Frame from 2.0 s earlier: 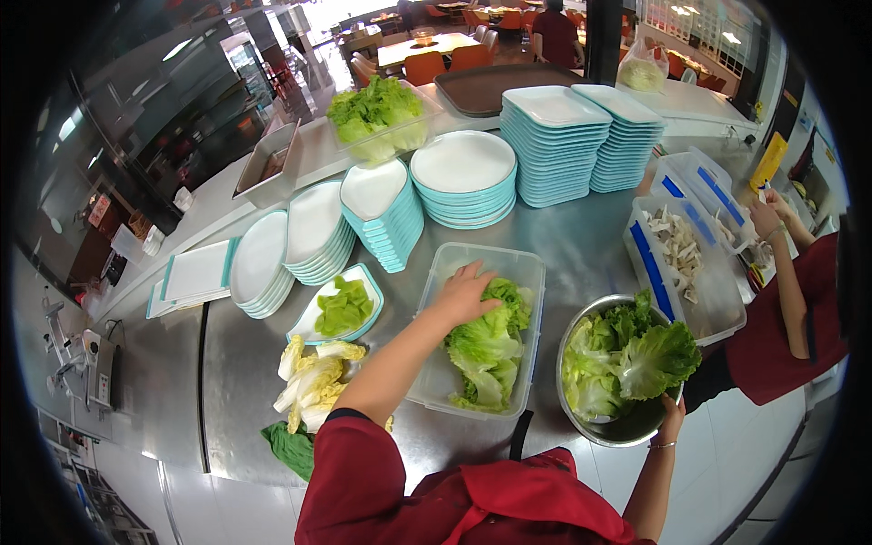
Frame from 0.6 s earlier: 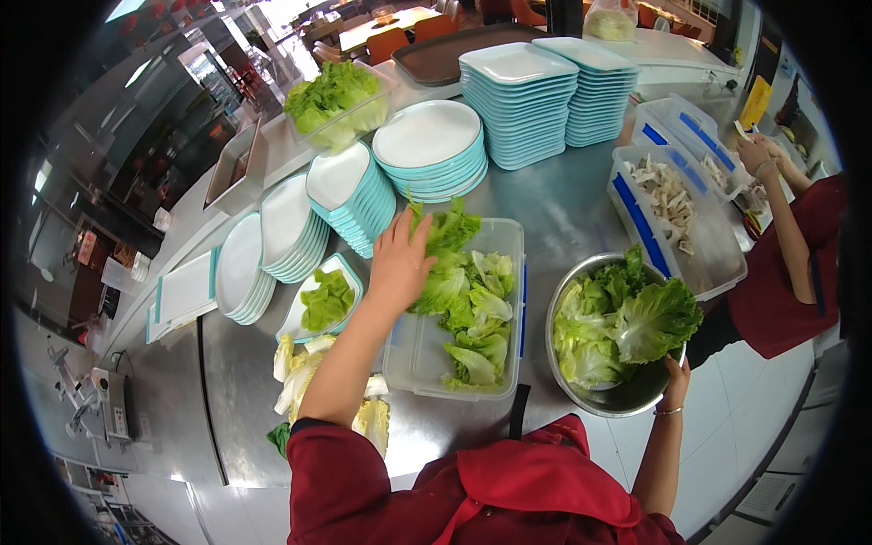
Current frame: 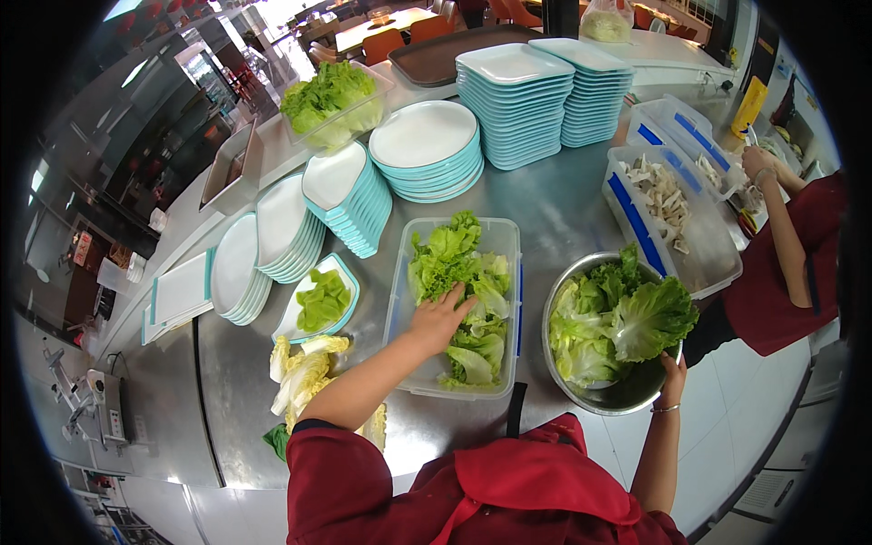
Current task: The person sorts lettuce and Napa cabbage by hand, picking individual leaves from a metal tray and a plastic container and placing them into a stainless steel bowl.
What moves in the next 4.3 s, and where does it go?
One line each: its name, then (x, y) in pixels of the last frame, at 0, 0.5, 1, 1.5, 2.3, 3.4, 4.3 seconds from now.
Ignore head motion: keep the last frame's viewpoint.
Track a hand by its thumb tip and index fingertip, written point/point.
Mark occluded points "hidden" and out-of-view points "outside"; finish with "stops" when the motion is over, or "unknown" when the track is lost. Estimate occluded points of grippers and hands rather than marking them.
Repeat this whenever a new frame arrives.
dark green lettuce leaf: hidden hidden hidden hidden hidden (438, 259) (426, 296)
left hand: (444, 323)/(469, 297) (451, 271)/(441, 268) (426, 235)/(418, 241) (444, 282)/(427, 261) (459, 292)/(452, 276) (462, 309)/(458, 281) (403, 301)/(406, 284)

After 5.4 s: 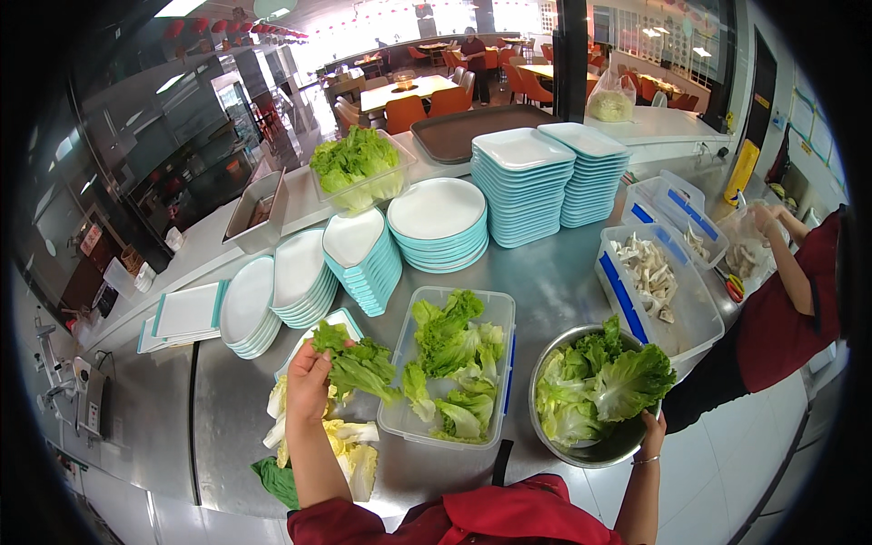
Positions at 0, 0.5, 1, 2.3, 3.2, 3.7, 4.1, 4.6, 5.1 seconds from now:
dark green lettuce leaf: (357, 365) (345, 355) (350, 354) (347, 349) (371, 377) stops
broad light green lettuce leaf: (444, 331) (444, 331) (444, 331) (444, 331) (443, 327) (438, 329) (428, 345) (442, 329) (442, 329)
left hand: (328, 351)/(334, 334) (325, 348)/(327, 333) (337, 351)/(338, 341) (343, 355)/(344, 350) (439, 369)/(437, 354) (411, 318)/(405, 311) (405, 318)/(407, 311) (487, 352)/(474, 335) (495, 360)/(488, 318)

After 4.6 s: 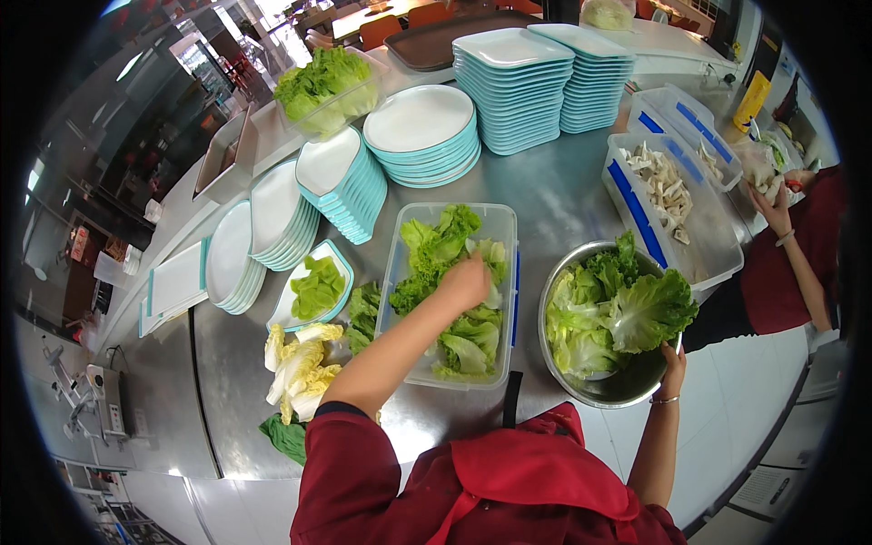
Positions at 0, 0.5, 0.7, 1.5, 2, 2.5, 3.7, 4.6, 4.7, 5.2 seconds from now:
broad light green lettuce leaf: (433, 255) (433, 255) (433, 255) (433, 255) (433, 255) (433, 255) (433, 255) (491, 244) (486, 244) (472, 239)
small lettuce leaf with white base: hidden (491, 257) (491, 252) (451, 253) (387, 286) (372, 294) (359, 301) (366, 297) stops
left hand: (489, 274)/(474, 255) (498, 281)/(488, 234) (498, 287)/(500, 243) (441, 274)/(451, 232) (377, 277)/(401, 270) (361, 282)/(354, 249) (407, 296)/(402, 280) (473, 218)/(471, 204) (478, 221)/(478, 209) (498, 278)/(500, 267)

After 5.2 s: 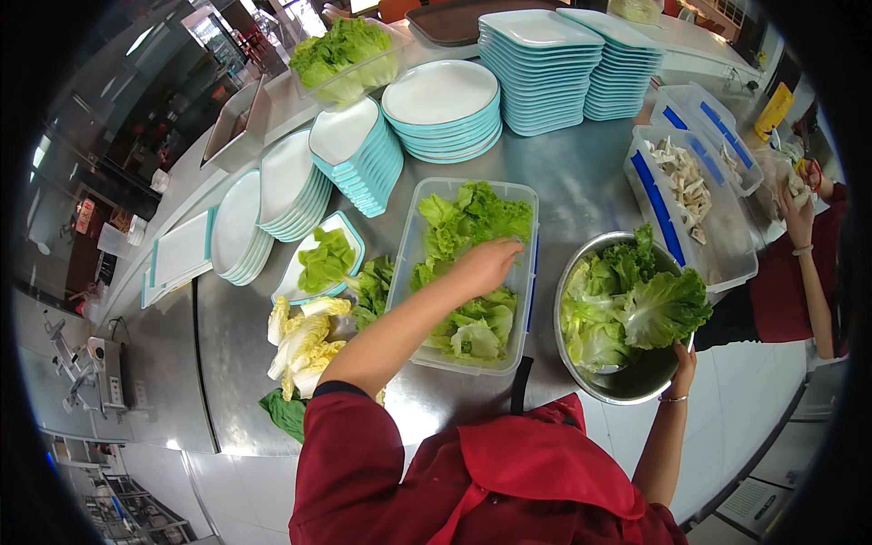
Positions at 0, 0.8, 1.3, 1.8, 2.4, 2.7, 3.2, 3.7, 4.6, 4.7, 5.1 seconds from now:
pale lettuce leaves: (480, 328) (482, 324) (472, 291) (485, 270) (493, 281) stops
small light green lettuce leaf: hidden hidden hidden (427, 326) (427, 326) (427, 326) (427, 326) (430, 324) (439, 243) (440, 239) (446, 247)
left hand: (514, 261)/(516, 250) (475, 313)/(476, 293) (453, 286)/(461, 269) (472, 229)/(494, 212) (482, 268)/(467, 260) (476, 272)/(468, 263) (457, 270)/(454, 264) (430, 275)/(433, 264) (452, 270)/(456, 261) (459, 268)/(465, 258) (447, 322)/(444, 301)

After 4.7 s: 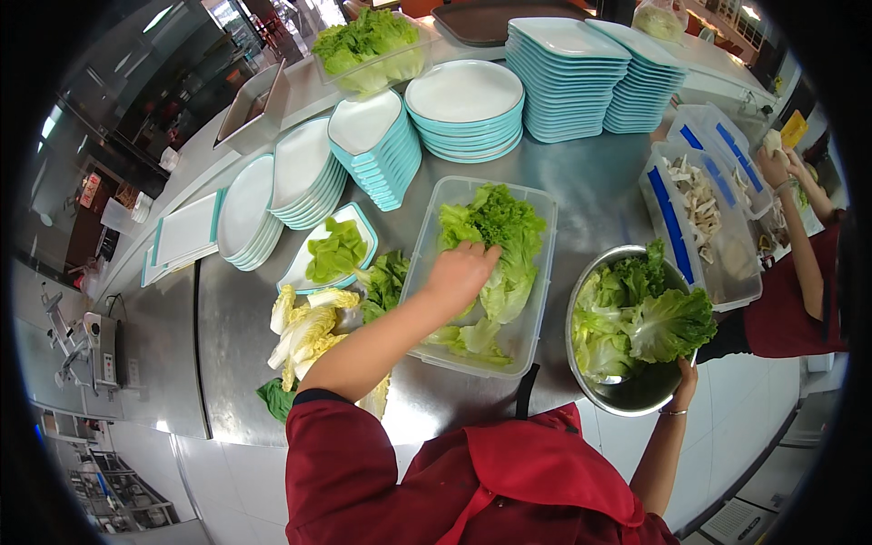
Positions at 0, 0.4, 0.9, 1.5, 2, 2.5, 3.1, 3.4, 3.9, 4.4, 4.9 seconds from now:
stainless steel bowl: (632, 331) (631, 330) (629, 331) (620, 331) (601, 337) (601, 338) (599, 337) stops
large fan-shaped lettuce leaf: (673, 326) (672, 326) (669, 326) (664, 324) (656, 324) (600, 268) (481, 261) (450, 269) stops
curly green lettuce leaf: hidden hidden hidden hidden hidden (617, 327) (620, 328) (624, 326) (630, 336) (619, 356) (619, 362)
long green lettuce leaf: hidden hidden hidden (635, 273) (615, 261) (614, 268) (613, 275) (612, 273) (610, 274) (616, 284) (614, 288)
left hand: (474, 269)/(481, 260) (456, 322)/(454, 300) (448, 333)/(444, 319) (477, 290)/(477, 270) (627, 315)/(635, 278) (568, 281)/(561, 267) (468, 275)/(453, 238) (607, 332)/(616, 303) (619, 333)/(620, 322) (603, 373)/(609, 333) (605, 381)/(603, 355)
right hand: (682, 357)/(680, 340) (679, 359)/(680, 342) (679, 359)/(679, 343) (671, 361)/(673, 343) (660, 358)/(661, 342) (661, 354)/(660, 340) stops

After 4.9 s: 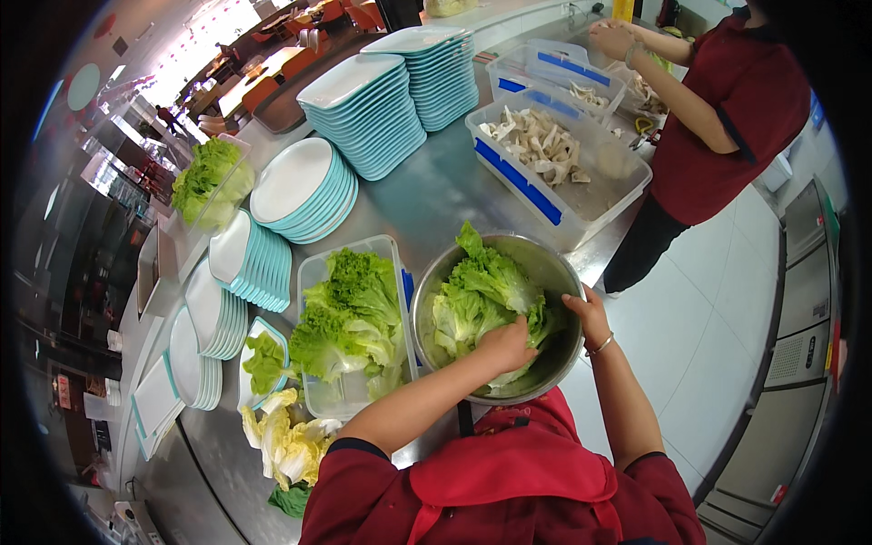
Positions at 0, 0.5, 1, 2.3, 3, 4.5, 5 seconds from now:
curly green lettuce leaf: (534, 327) (501, 288) (352, 338) (371, 328) (371, 328) (371, 328) hidden
long green lettuce leaf: (490, 267) (473, 246) (498, 267) (501, 271) (353, 334) (350, 301) (350, 301)
rounded light green lettuce leaf: hidden hidden (480, 318) (497, 330) (493, 307) (478, 287) (375, 355)
left hand: (533, 350)/(520, 329) (495, 313)/(488, 291) (357, 349)/(349, 342) (485, 281)/(480, 254) (315, 341)/(300, 326) (452, 305)/(436, 278) (358, 367)/(340, 351)

